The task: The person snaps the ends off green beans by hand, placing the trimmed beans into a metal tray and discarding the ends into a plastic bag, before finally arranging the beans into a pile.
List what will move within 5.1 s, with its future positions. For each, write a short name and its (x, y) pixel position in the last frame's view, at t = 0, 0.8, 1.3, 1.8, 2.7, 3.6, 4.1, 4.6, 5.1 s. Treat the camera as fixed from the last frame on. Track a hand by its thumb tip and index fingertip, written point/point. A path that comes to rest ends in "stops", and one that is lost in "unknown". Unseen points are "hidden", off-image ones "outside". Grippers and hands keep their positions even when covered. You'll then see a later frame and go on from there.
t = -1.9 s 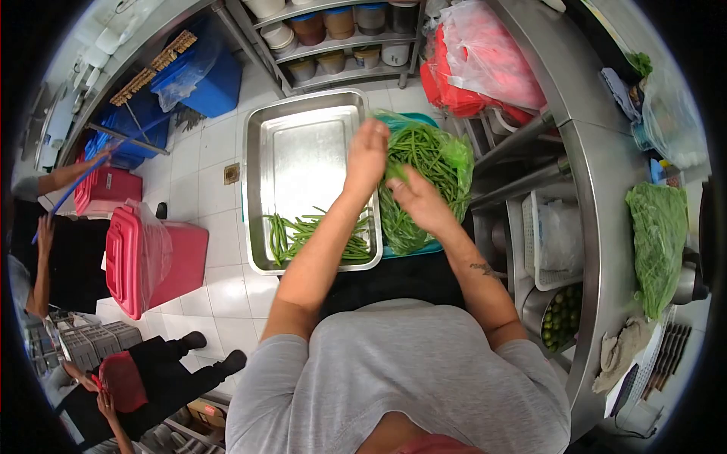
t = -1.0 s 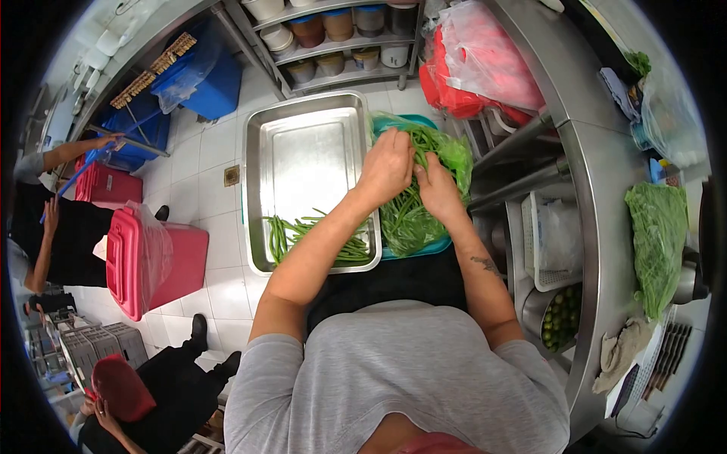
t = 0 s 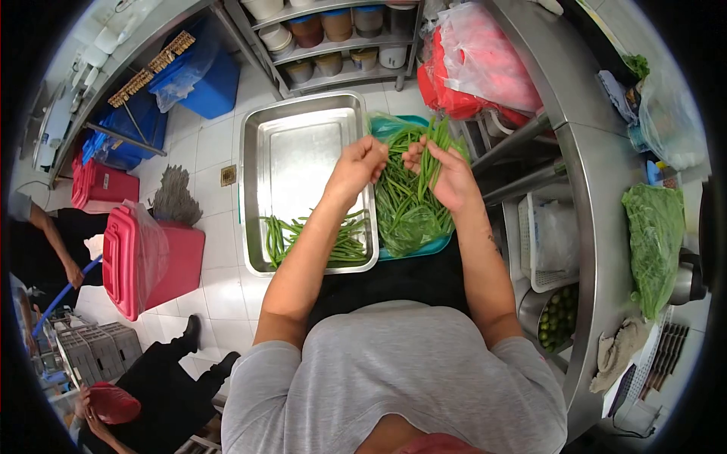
bunch of green beans: (433, 153) (433, 152) (438, 152) (440, 155) (440, 153) (448, 155) stops
left hand: (390, 148)/(388, 160) (403, 156)/(406, 160) (409, 168)/(406, 161) (392, 150)/(386, 156) (407, 170)/(404, 165) (410, 172)/(399, 177) (404, 182)/(397, 183) (430, 188)/(422, 186) (402, 167)/(394, 153)
right hand: (433, 142)/(423, 140) (427, 145)/(418, 143) (438, 138)/(431, 138) (429, 148)/(425, 146) (437, 144)/(432, 143) (450, 139)/(437, 140) (454, 141)/(450, 140) (451, 143)/(445, 143) (458, 143)/(450, 141)

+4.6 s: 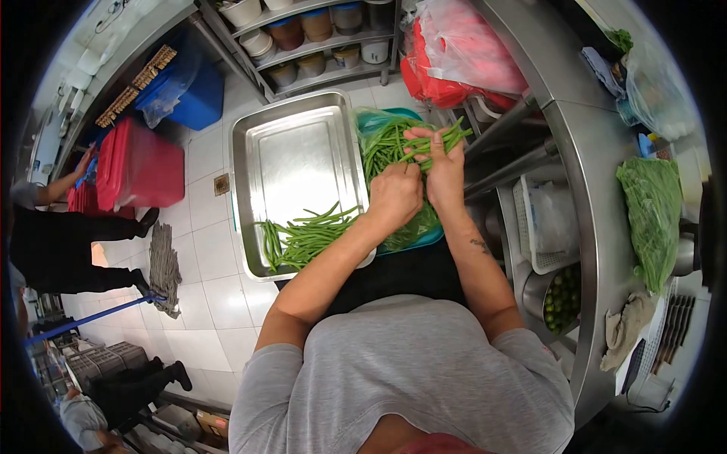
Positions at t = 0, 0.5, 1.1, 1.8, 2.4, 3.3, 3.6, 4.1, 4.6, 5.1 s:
bunch of green beans: (442, 144) (442, 147) (354, 184) (344, 219) hidden hidden hidden hidden hidden hidden
left hand: (421, 178)/(413, 177) (391, 160)/(382, 147) (343, 200)/(345, 187) (338, 226)/(342, 213) (391, 228)/(382, 221) (380, 213)/(376, 207) (381, 215)/(377, 208) (379, 217)/(371, 210) (369, 211)/(371, 209) (386, 193)/(386, 193)
right hand: (438, 131)/(432, 132) (445, 131)/(437, 130) (428, 217)/(423, 202) (473, 362)/(450, 380) (469, 366)/(452, 377) (461, 372)/(450, 385) (461, 369)/(451, 384) (459, 372)/(449, 384) (482, 286)/(482, 285) (393, 210)/(397, 203)

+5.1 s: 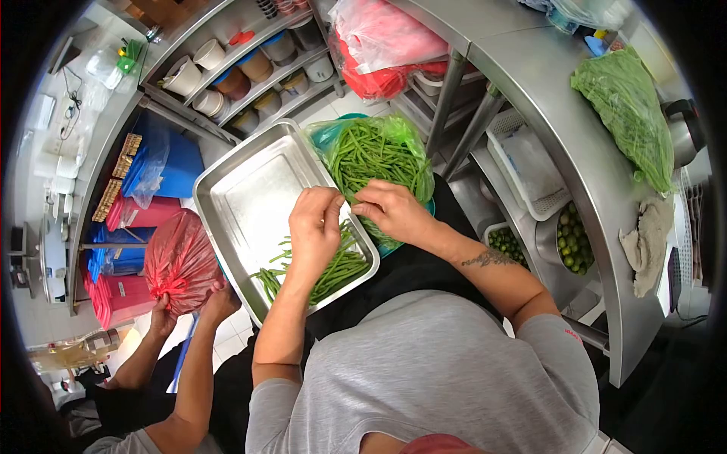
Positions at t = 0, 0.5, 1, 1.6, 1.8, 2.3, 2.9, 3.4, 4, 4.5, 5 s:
single green bean: hidden (404, 143) (404, 148) (363, 169) (327, 181) hidden hidden hidden hidden hidden hidden
left hand: (339, 198)/(339, 198) (350, 176)/(354, 176) (377, 168)/(374, 173) (329, 192)/(324, 188) (328, 208)/(322, 202) (339, 273)/(341, 261) (350, 263)/(357, 254) (389, 181)/(408, 165) (383, 178)/(396, 170) (367, 170)/(383, 158) (359, 165)/(372, 149)
right hand: (354, 211)/(358, 203) (399, 140)/(393, 148) (398, 148)/(396, 150) (363, 159)/(359, 163) (326, 191)/(322, 186) (389, 225)/(383, 215) (506, 332)/(494, 354) (497, 345)/(485, 355) (498, 349)/(486, 357) (504, 332)/(498, 342) (392, 174)/(395, 148)

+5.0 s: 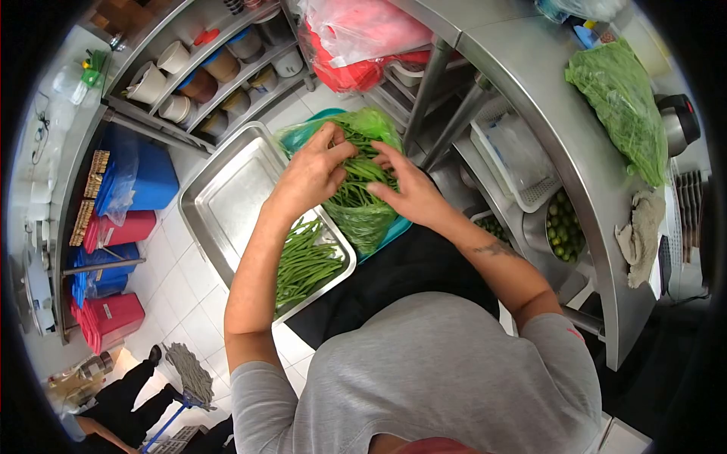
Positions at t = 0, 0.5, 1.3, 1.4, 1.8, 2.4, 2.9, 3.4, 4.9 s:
bunch of green beans: (366, 170) (355, 161) (349, 152) (345, 153) (354, 153) (357, 159) (344, 149) (349, 147) (348, 167)
left hand: (340, 171)/(353, 153) (326, 153)/(325, 140) (313, 159)/(307, 158) (334, 153)/(329, 149) (304, 145)/(302, 141) (364, 180)/(338, 163) (357, 181)/(347, 167) (358, 194)/(346, 171) (317, 162)/(313, 164)
right hand: (376, 178)/(378, 149) (361, 169)/(358, 162) (353, 156)/(344, 154) (344, 161)/(335, 157) (351, 164)/(346, 163) (356, 147)/(349, 147) (339, 160)/(328, 157) (337, 163)/(332, 161) (342, 178)/(339, 170)

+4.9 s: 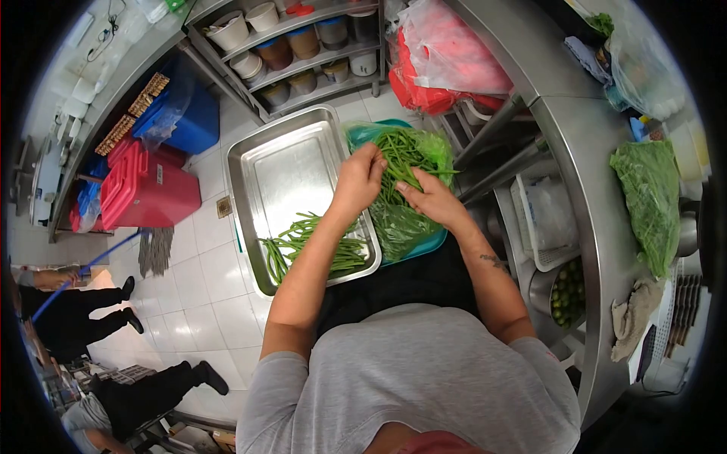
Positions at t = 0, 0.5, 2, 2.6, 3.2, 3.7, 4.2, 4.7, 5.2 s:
bunch of green beans: (407, 177) (405, 166) (399, 191) (388, 150) (399, 137) (428, 147) (437, 145) (444, 145) (454, 124)
left hand: (383, 162)/(378, 163) (390, 175)/(385, 178) (368, 139)/(367, 142) (362, 124)/(361, 125) (367, 92)/(369, 81) (421, 114)/(415, 108) (381, 81)/(386, 88) (392, 165)/(384, 181) (375, 150)/(383, 161)
right hand: (399, 184)/(397, 177) (399, 178)/(396, 176) (397, 197)/(400, 188) (384, 155)/(384, 151) (384, 143)/(383, 155) (403, 153)/(424, 143) (433, 122)/(419, 121) (465, 113)/(451, 108) (465, 89)/(446, 87)

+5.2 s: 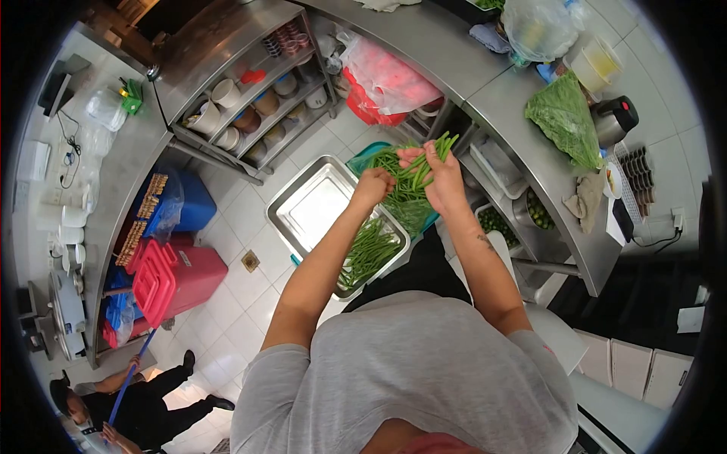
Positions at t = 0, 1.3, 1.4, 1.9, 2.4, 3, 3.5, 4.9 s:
bunch of green beans: (432, 161) (398, 138) (396, 140) (396, 149) (398, 160) (404, 169) (410, 170) hidden
left hand: (389, 178)/(394, 182) (387, 161)/(391, 162) (386, 165)/(393, 166) (387, 174)/(385, 171) (388, 170)/(386, 169) (394, 178)/(390, 178) (397, 171)/(395, 172) (416, 221)/(420, 212)
right hand: (431, 144)/(422, 145) (394, 128)/(391, 132) (390, 134)/(388, 137) (396, 135)/(390, 138) (394, 151)/(389, 152) (403, 176)/(402, 174) (408, 175)/(405, 176) (424, 225)/(419, 223)

